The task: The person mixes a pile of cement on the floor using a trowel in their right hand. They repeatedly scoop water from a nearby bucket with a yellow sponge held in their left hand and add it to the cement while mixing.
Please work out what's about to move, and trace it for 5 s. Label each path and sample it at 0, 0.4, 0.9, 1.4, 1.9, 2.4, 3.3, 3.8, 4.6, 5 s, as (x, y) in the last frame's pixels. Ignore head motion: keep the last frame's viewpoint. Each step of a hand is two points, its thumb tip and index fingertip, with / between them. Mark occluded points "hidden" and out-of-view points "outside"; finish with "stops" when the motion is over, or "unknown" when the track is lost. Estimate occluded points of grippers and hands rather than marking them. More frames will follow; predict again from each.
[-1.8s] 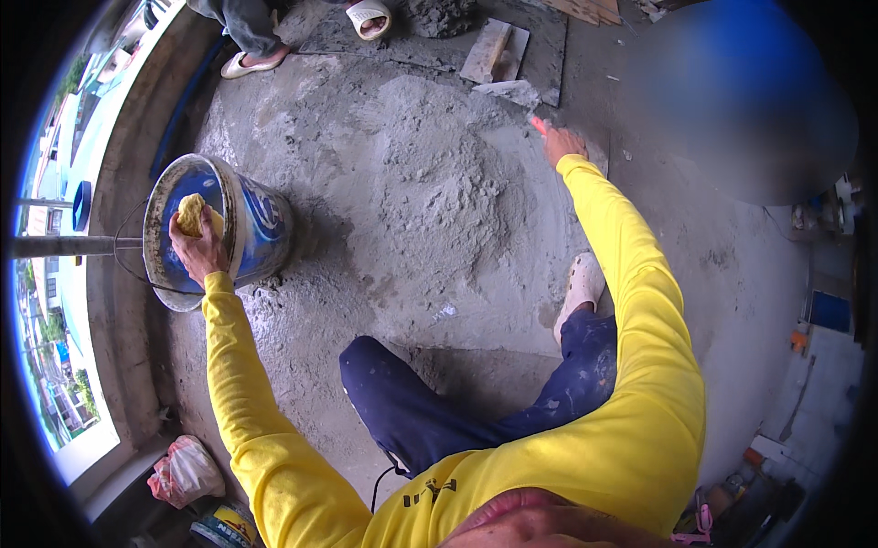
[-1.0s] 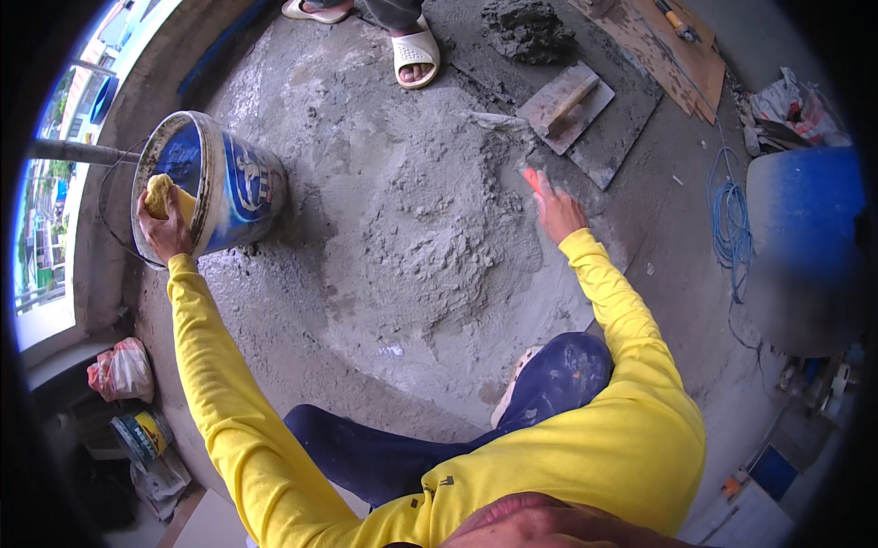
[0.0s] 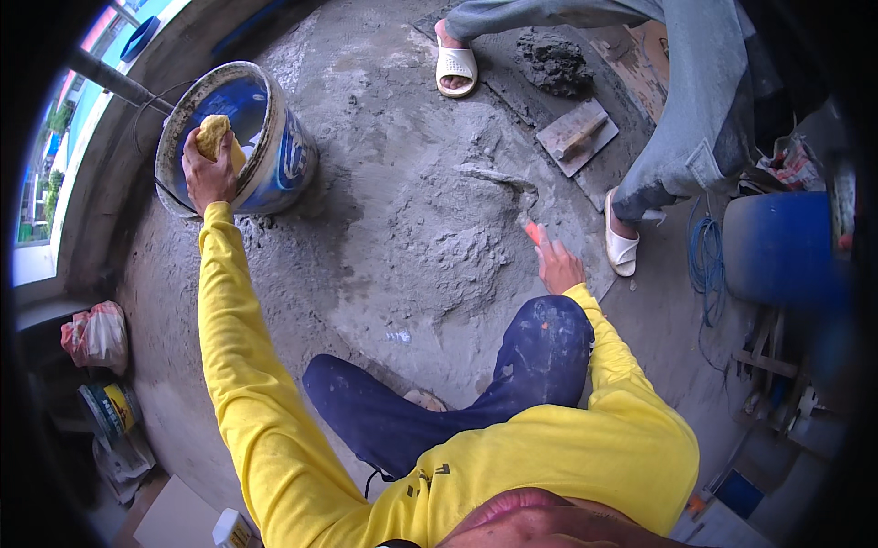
trowel with orange handle: (523, 205) (473, 137) (491, 143) (518, 125) (500, 216) (563, 262) (480, 232) (512, 313) (555, 278) (471, 302)
right hand: (539, 253)/(541, 227) (501, 171)/(498, 150) (523, 167)/(522, 156) (533, 159)/(536, 145) (528, 249)/(523, 223) (572, 279)/(567, 278) (509, 272)/(504, 245) (514, 330)/(510, 330) (561, 322)/(567, 298) (478, 321)/(473, 318)

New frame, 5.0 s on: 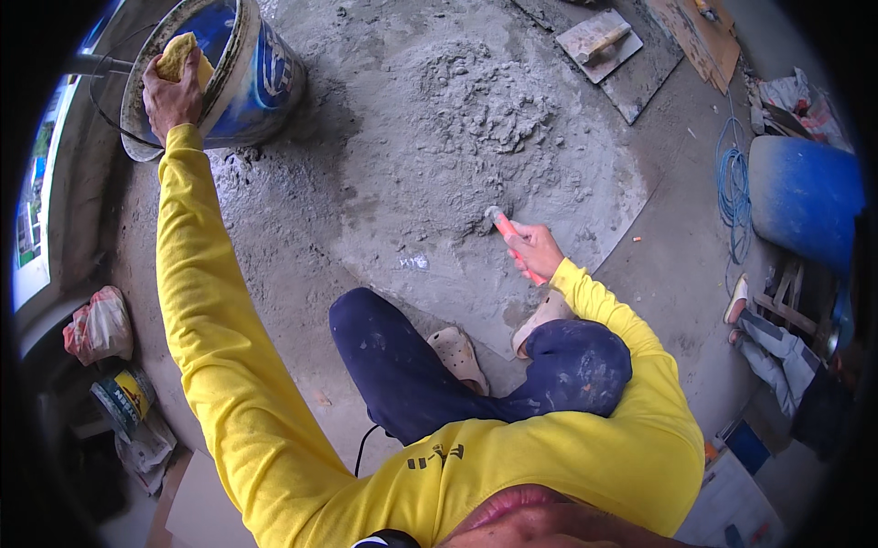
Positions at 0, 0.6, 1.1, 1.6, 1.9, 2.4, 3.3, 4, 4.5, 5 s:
yellow sponge: (182, 59) (184, 60) (184, 63) (186, 57) (219, 68) (207, 61) (178, 45) (438, 90) (417, 79) (417, 99)
trowel with orange handle: (497, 216) (515, 149) (567, 221) (520, 124) (520, 134) (610, 197) (599, 162) (470, 242) (481, 175) (487, 156)
left hand: (198, 47)/(159, 61) (199, 48)/(160, 61) (199, 49)/(161, 62) (200, 46)/(163, 57) (231, 65)/(202, 70) (214, 75)/(204, 70) (174, 45)/(173, 33) (416, 44)/(425, 54) (403, 29)/(409, 47) (416, 57)/(405, 64)
right hand: (506, 237)/(499, 235) (536, 191)/(530, 155) (570, 258)/(571, 237) (526, 156)/(532, 127) (543, 195)/(536, 157) (616, 212)/(607, 212) (613, 220)/(616, 187) (458, 247)/(454, 258) (476, 184)/(473, 194) (472, 130)/(472, 134)

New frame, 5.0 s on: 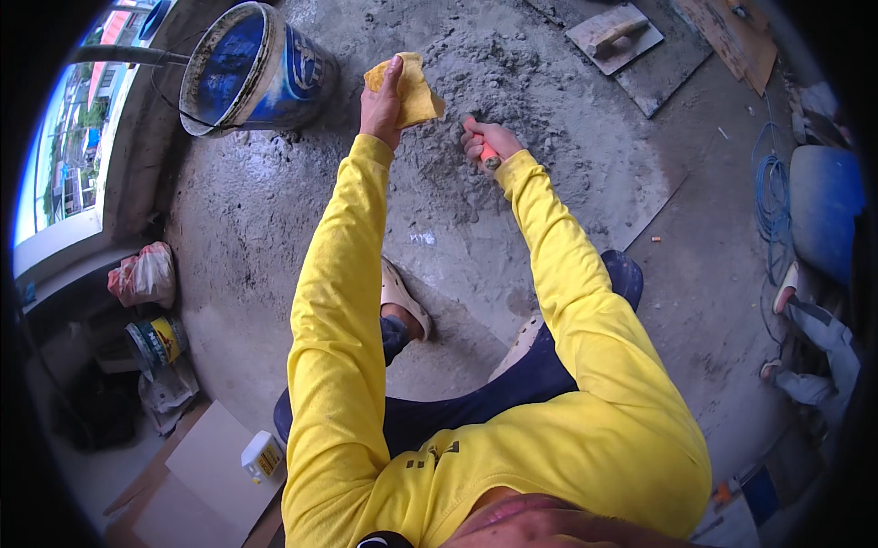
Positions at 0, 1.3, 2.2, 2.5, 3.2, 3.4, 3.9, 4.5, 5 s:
yellow sponge: (409, 92) (413, 37) hidden hidden (281, 11) (427, 33) (491, 79) (279, 49) (393, 66)
trowel with orange handle: (484, 142) (546, 211) (573, 171) (606, 226) (567, 119) (523, 116) (584, 247) (482, 122) (537, 186)
left hand: (400, 58)/(401, 64) (433, 29)/outside (271, 77)/(274, 68) (267, 83)/(272, 63) (271, 4)/outside (436, 13)/(427, 6) (502, 64)/(494, 51) (282, 40)/(268, 21) (389, 56)/(388, 40)
right hand: (469, 119)/(469, 123) (550, 250)/(548, 226) (545, 226)/(569, 203) (603, 240)/(597, 242) (549, 136)/(552, 146) (523, 155)/(532, 142) (587, 267)/(581, 262) (487, 159)/(493, 130) (547, 247)/(547, 212)

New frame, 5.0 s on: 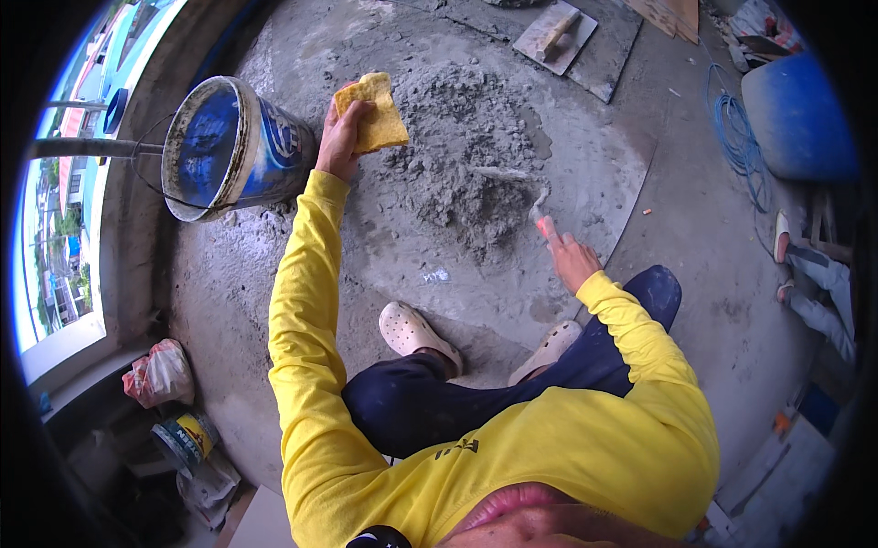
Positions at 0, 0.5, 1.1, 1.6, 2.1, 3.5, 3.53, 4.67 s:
yellow sponge: (373, 114) (405, 136) (422, 65) (349, 65) (228, 118) (324, 86) (344, 85) (218, 122)
trowel with orange handle: (531, 196) (489, 157) (558, 134) (494, 132) (505, 168) (523, 134) (535, 139) (464, 150)
left hand: (368, 104)/(362, 89) (406, 109)/(402, 108) (408, 38)/(410, 54) (353, 55)/(335, 40) (228, 116)/(215, 94) (314, 74)/(301, 51) (335, 72)/(327, 50) (231, 104)/(198, 102)
right hand: (556, 250)/(547, 218) (509, 193)/(510, 170) (561, 158)/(564, 148) (508, 163)/(508, 138) (531, 219)/(527, 190) (528, 180)/(535, 150) (537, 187)/(546, 157) (478, 183)/(481, 155)

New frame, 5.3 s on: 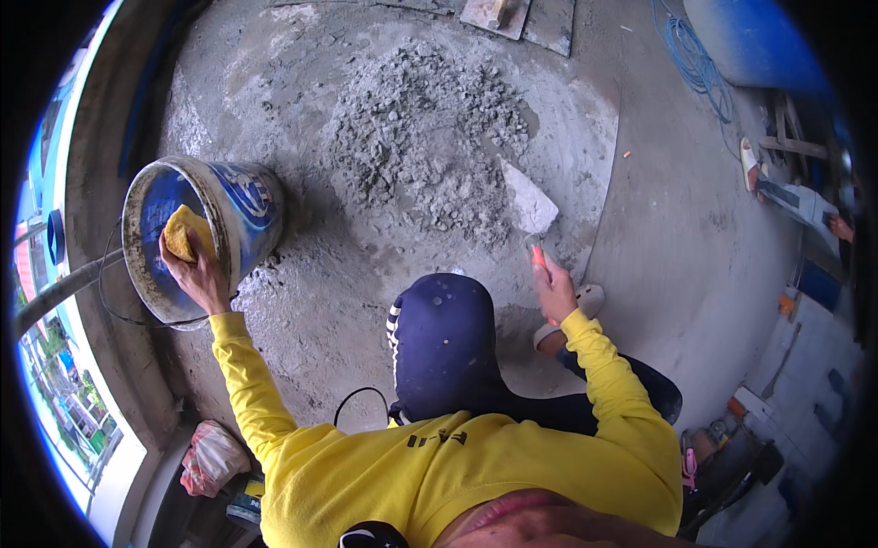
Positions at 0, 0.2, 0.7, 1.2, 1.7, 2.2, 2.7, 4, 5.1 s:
yellow sponge: (188, 236) (195, 229) (180, 226) (186, 216) (185, 215) (184, 212) (190, 212) hidden (472, 161)
trowel with orange handle: (532, 223) (520, 235) (474, 166) (472, 221) (477, 131) (449, 165) (562, 160) (538, 249) (543, 285)
left hand: (190, 229)/(167, 228) (197, 224)/(173, 222) (182, 218)/(158, 224) (188, 211)/(163, 216) (187, 209)/(160, 216) (185, 206)/(160, 211) (191, 211)/(164, 215) (210, 216)/(207, 202) (481, 121)/(480, 125)
right hand: (532, 266)/(533, 250) (519, 253)/(512, 252) (495, 212)/(495, 184) (465, 231)/(466, 241) (479, 166)/(486, 136) (461, 202)/(460, 173) (564, 173)/(558, 171) (523, 278)/(519, 273) (537, 318)/(535, 301)

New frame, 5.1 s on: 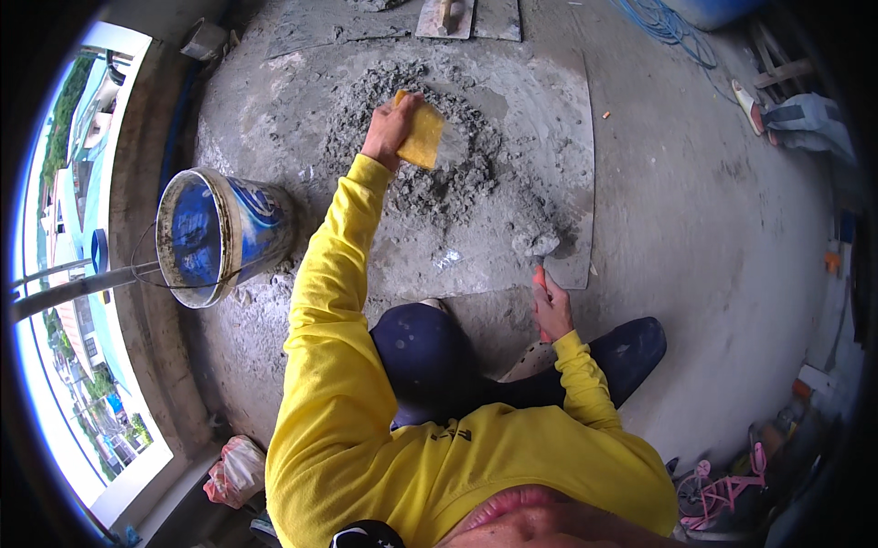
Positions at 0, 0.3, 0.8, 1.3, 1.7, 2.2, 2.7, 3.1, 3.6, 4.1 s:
yellow sponge: (418, 132) (349, 141) (227, 177) (203, 216) (203, 227) (204, 222) (199, 233) (202, 221) (201, 226) (208, 217)
trowel with orange handle: (536, 252) (491, 245) (427, 164) (407, 174) (489, 261) (411, 173) (454, 163) (484, 183) (397, 232) (403, 163)
left hand: (412, 95)/(420, 102) (346, 104)/(354, 118) (237, 162)/(207, 151) (205, 216)/(182, 223) (203, 223)/(186, 235) (204, 219)/(188, 227) (202, 226)/(186, 235) (204, 218)/(188, 227) (206, 220)/(189, 228) (213, 213)/(195, 225)
right hand: (536, 287)/(533, 272) (487, 269)/(483, 272) (435, 191)/(441, 162) (429, 213)/(421, 187) (491, 288)/(489, 287) (411, 178)/(414, 184) (473, 195)/(464, 168) (494, 227)/(494, 200) (402, 247)/(404, 253) (412, 191)/(408, 171)

